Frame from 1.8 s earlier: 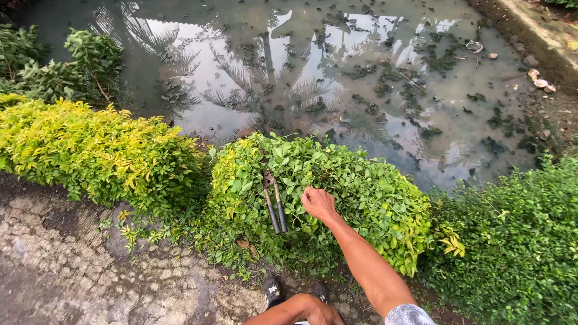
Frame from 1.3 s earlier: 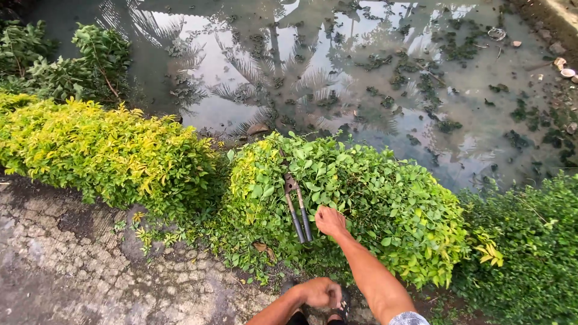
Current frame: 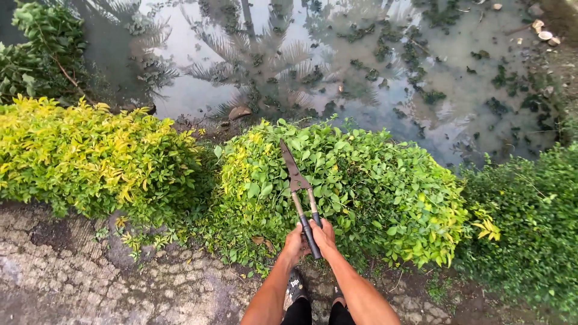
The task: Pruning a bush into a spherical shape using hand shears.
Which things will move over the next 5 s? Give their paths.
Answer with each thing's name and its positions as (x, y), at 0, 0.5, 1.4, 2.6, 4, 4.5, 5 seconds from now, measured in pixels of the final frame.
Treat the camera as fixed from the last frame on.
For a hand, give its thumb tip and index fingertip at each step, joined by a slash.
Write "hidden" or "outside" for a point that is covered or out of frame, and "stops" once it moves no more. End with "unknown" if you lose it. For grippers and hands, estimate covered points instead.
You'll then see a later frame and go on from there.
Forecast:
hedge shears with black grips: (299, 184) (293, 194) (363, 193) (536, 278) outside (571, 249) outside
left hand: (301, 226)/(308, 233) (303, 230)/(307, 230) (353, 235)/(345, 242) (477, 293)/(467, 293) (540, 266)/(533, 273) (552, 280)/(545, 286) (552, 280)/(545, 285)
right hand: (311, 220)/(312, 228) (312, 227)/(299, 248) (365, 250)/(357, 259) outside outside (568, 288)/(564, 301) outside

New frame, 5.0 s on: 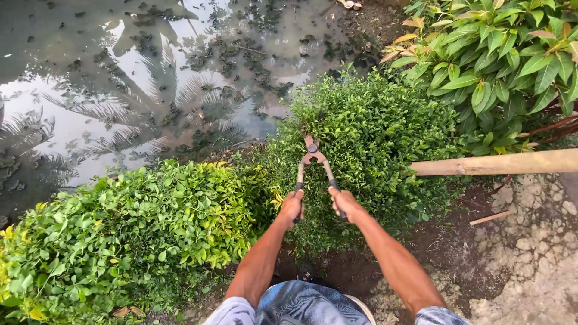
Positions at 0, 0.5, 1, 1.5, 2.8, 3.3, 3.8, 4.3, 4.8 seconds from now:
hedge shears with black grips: (313, 155) (316, 154) (318, 141) (323, 152) (317, 155) (311, 136) (330, 163) (309, 174) (300, 171)
left hand: (302, 190)/(302, 197) (314, 183)/(316, 190) (301, 175)/(302, 183) (306, 195)/(307, 204) (296, 195)/(300, 205) (310, 159)/(316, 169) (311, 214)/(312, 224) (301, 222)/(305, 233) (309, 203)/(317, 211)
right hand: (330, 187)/(333, 198) (323, 182)/(324, 196) (347, 166)/(350, 178) (358, 183)/(366, 193) (349, 175)/(358, 186) (320, 158)/(327, 170) (380, 187)/(395, 195) (347, 190)/(363, 197) (317, 198)/(326, 205)

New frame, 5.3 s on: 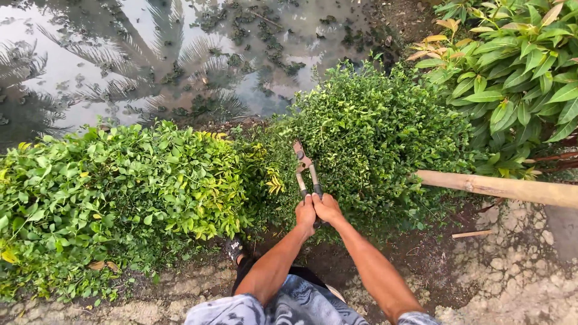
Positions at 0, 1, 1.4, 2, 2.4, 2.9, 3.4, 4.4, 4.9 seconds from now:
hedge shears with black grips: (304, 163) (325, 180) (332, 159) (335, 153) (334, 152) (333, 153) (335, 147) (341, 162) (334, 165)
left hand: (306, 195)/(311, 204) (292, 216)/(285, 223) (315, 197)/(309, 202) (308, 187)/(300, 190) (323, 188)/(315, 194) (326, 188)/(318, 193) (325, 178)/(316, 184) (316, 197)/(306, 199) (303, 199)/(294, 200)
right hand: (315, 193)/(319, 204) (356, 222)/(360, 235) (343, 198)/(341, 212) (356, 193)/(353, 207) (337, 189)/(332, 204) (335, 187)/(329, 199) (338, 179)/(332, 191) (357, 204)/(352, 217) (356, 208)/(353, 222)

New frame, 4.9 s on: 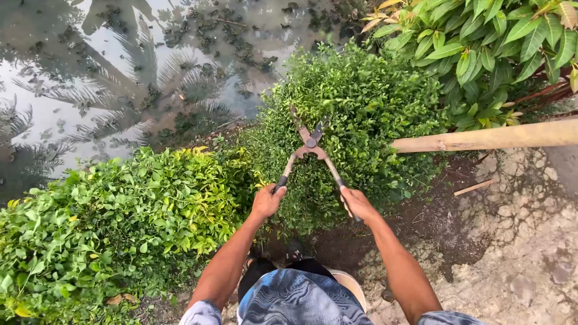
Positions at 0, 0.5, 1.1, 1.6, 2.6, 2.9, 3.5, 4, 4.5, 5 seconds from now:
hedge shears with black grips: (311, 149) (319, 147) (325, 131) (323, 131) (325, 110) (327, 107) (307, 112) (303, 106) (299, 104) (322, 99)
left hand: (286, 187)/(280, 191) (290, 182)/(284, 186) (320, 163)/(314, 170) (309, 166)/(304, 171) (318, 140)/(316, 148) (310, 142)/(308, 151) (291, 145)/(292, 153) (284, 139)/(285, 147) (286, 140)/(288, 147) (315, 121)/(313, 129)
right hand: (341, 186)/(341, 200) (349, 183)/(349, 197) (334, 162)/(332, 178) (341, 165)/(339, 180) (345, 133)/(344, 145) (356, 136)/(358, 149) (339, 128)/(344, 142) (336, 114)/(342, 126) (325, 122)/(329, 134) (347, 110)/(348, 122)

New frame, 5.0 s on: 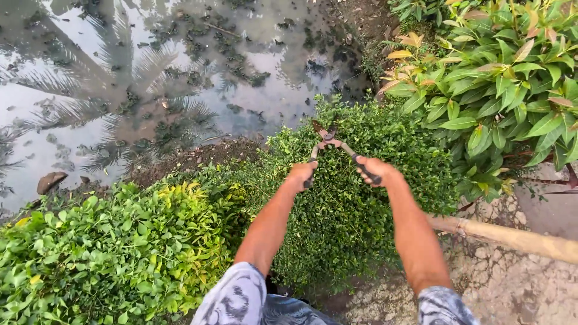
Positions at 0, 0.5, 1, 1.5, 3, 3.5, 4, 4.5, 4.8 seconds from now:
hedge shears with black grips: (329, 142) (325, 143) (326, 139) (322, 152) (293, 157) (327, 163) (354, 162) (358, 155) (356, 156)
left hand: (318, 163)/(316, 171) (309, 168)/(309, 176) (319, 165)/(316, 173) (295, 197)/(296, 202) (291, 186)/(295, 194) (291, 202)/(292, 206) (335, 190)/(331, 197) (332, 178)/(327, 184) (351, 180)/(345, 186)
right hand: (356, 159)/(357, 173) (348, 161)/(347, 172) (345, 159)/(346, 170) (369, 172)/(377, 185) (315, 171)/(320, 179) (363, 202)/(367, 212) (374, 194)/(371, 205) (386, 184)/(384, 197) (364, 179)/(359, 191)

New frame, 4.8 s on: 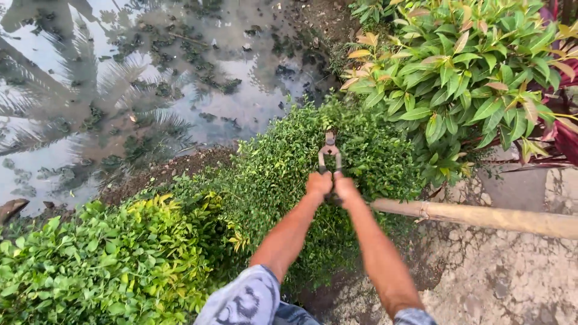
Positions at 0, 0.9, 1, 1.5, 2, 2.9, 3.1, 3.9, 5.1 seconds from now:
hedge shears with black grips: (330, 149) (320, 141) (322, 145) (311, 146) (312, 193) (321, 179) (327, 177) (315, 200) (304, 202)
left hand: (327, 173)/(322, 180) (298, 178)/(298, 180) (290, 182)/(289, 184) (301, 178)/(298, 182) (271, 236)/(269, 231) (311, 217)/(306, 219) (306, 216)/(302, 215) (287, 245)/(283, 242) (283, 256)/(279, 258)
right hand: (340, 171)/(336, 183) (347, 178)/(346, 189) (359, 184)/(357, 195) (319, 179)/(317, 189) (343, 245)/(341, 252) (331, 214)/(329, 226) (347, 218)/(343, 229) (355, 239)/(354, 249) (347, 237)/(351, 244)

